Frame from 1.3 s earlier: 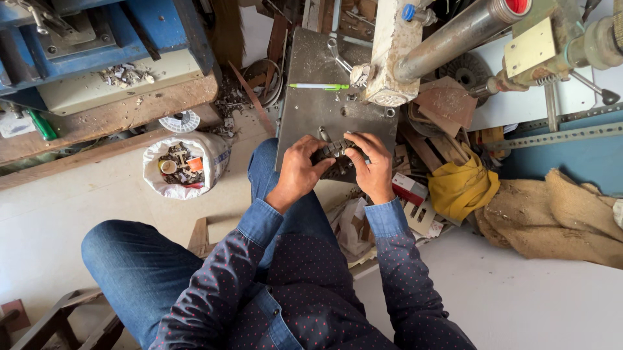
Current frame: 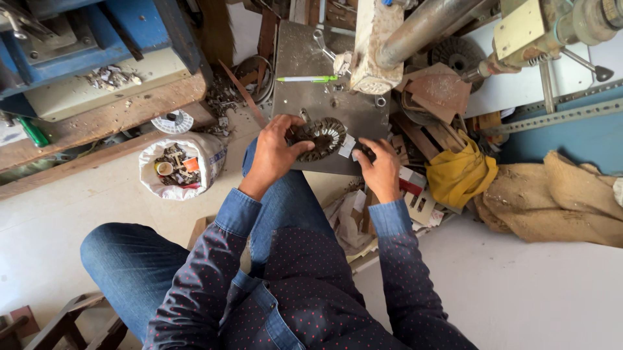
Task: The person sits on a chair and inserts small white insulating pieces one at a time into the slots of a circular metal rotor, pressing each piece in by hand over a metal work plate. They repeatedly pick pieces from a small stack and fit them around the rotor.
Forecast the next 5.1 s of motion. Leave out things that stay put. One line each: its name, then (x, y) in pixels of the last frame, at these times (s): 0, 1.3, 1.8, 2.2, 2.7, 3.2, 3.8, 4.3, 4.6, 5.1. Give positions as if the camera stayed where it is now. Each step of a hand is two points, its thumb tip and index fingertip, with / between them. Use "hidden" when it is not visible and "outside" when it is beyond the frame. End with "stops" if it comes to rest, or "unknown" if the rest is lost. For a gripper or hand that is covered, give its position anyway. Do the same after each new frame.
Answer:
small white insulating piece: hidden (362, 144) (358, 139) (359, 138) (357, 138) (360, 156) (354, 170) (335, 169) (345, 167) (317, 185)
left hand: (311, 145)/(300, 124) (313, 146)/(300, 127) (299, 146)/(288, 136) (305, 148)/(293, 134) (306, 148)/(294, 138) (304, 148)/(294, 139) (305, 148)/(293, 138) (305, 148)/(295, 138) (307, 148)/(295, 135) (303, 202)/(308, 193)
right hand: (355, 151)/(362, 138) (366, 143)/(367, 138) (362, 137)/(360, 134) (362, 137)/(360, 134) (362, 136)/(362, 133) (357, 153)/(362, 150) (357, 167)/(360, 168) (336, 167)/(340, 166) (346, 167)/(349, 166) (327, 191)/(326, 185)

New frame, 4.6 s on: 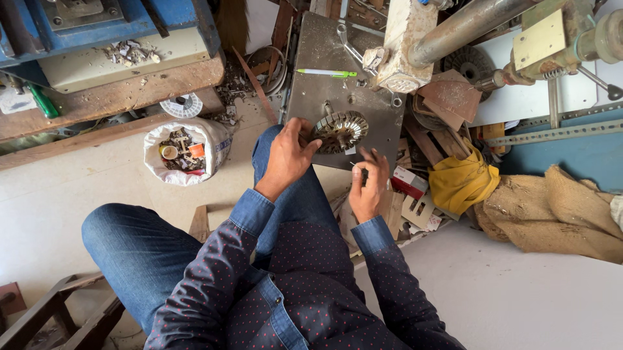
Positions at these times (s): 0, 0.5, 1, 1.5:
small white insulating piece: (354, 165) (328, 180) (306, 198) (302, 201)
left hand: (319, 143)/(308, 129) (313, 196)/(320, 188) (295, 206)/(299, 204) (296, 211)/(297, 209)
right hand: (355, 165)/(359, 165) (336, 188)/(335, 181) (313, 202)/(314, 194) (305, 210)/(309, 205)

